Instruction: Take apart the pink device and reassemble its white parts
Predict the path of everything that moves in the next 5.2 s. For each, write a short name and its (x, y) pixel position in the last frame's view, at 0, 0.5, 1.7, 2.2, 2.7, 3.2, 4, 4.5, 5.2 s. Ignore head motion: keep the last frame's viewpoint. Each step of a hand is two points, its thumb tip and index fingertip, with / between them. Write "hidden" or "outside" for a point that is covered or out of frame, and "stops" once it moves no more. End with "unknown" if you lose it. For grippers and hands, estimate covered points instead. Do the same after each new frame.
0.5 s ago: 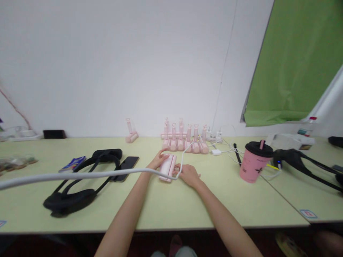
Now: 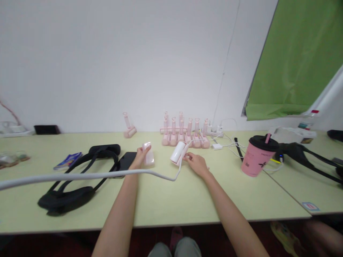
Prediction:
white lint roll: (177, 152) (174, 157) (181, 157) (182, 160) (180, 160) (164, 154) (170, 158) (171, 157) (173, 156)
pink roller frame: (183, 154) (179, 158) (186, 165) (186, 170) (178, 169) (200, 145) (201, 155) stops
translucent pink roller handle: hidden hidden (194, 166) (199, 174) (193, 176) (212, 168) (205, 168) (204, 165) (204, 165)
left hand: (150, 145)/(149, 148) (142, 147)/(140, 145) (186, 159)/(184, 154) (187, 159)/(186, 155) (186, 161)/(183, 156) (165, 148)/(161, 145) (170, 151)/(166, 149) stops
right hand: (185, 158)/(186, 156) (182, 161)/(183, 159) (186, 153)/(182, 150) (187, 155)/(185, 160) (187, 157)/(188, 160) (206, 149)/(208, 153) (212, 149)/(213, 151) (178, 164)/(176, 157) (184, 162)/(179, 156)

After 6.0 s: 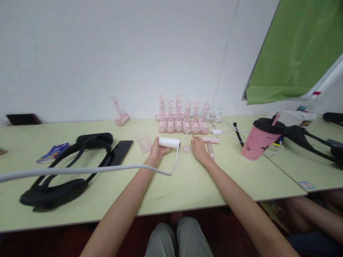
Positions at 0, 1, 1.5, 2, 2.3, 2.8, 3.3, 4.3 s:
white lint roll: (169, 143) (181, 143) (181, 144) (176, 151) (173, 153) (173, 144) (171, 143) (168, 133)
small pink end cap: (186, 149) hidden hidden hidden hidden hidden hidden (182, 143)
small pink end cap: hidden (172, 139) (172, 141) (162, 143) (160, 146) hidden hidden (158, 144)
left hand: (159, 137)/(163, 138) (172, 142)/(174, 136) (173, 143)/(174, 138) (160, 139)/(164, 140) (159, 144)/(160, 146) (158, 144)/(157, 143) (165, 148)/(168, 138) (161, 144)/(158, 138)
right hand: (193, 140)/(191, 136) (182, 150)/(180, 139) (182, 151)/(180, 140) (178, 157)/(175, 147) (176, 159)/(174, 149) (178, 149)/(175, 140) (178, 148)/(172, 140) (181, 144)/(180, 139)

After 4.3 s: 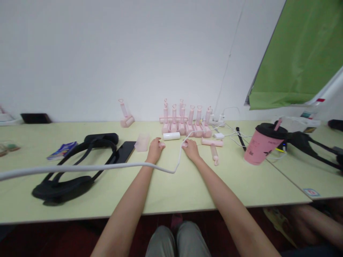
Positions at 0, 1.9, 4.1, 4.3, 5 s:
translucent roller cover: (143, 143) (173, 143) hidden hidden hidden
pink roller frame: (212, 142) (211, 140) (173, 149) (175, 146) (176, 144)
translucent pink roller handle: (214, 154) hidden (181, 153) (183, 150) (183, 149)
left hand: (164, 146)/(162, 139) (165, 149)/(171, 139) unknown
right hand: (184, 146)/(183, 141) (214, 145)/(216, 139) (177, 153)/(181, 149) (180, 151)/(180, 147) (183, 150)/(183, 149)

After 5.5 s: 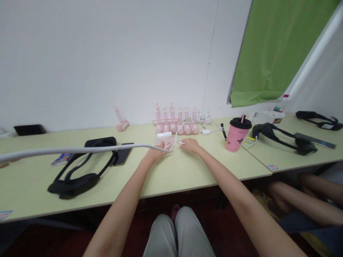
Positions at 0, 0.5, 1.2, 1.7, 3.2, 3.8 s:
translucent pink roller handle: (183, 143) (183, 144) (174, 148) (176, 150) (175, 151) (176, 153)
left hand: (169, 149)/(164, 147) (169, 152)/(168, 149) (171, 149)/(172, 141) (163, 152)/(162, 143) (176, 154)/(171, 153) (177, 152)/(174, 160)
right hand: (182, 147)/(184, 145) (188, 146)/(184, 142) (174, 151)/(172, 147) (181, 150)/(182, 150) (179, 144)/(182, 152) (180, 147)/(183, 153)

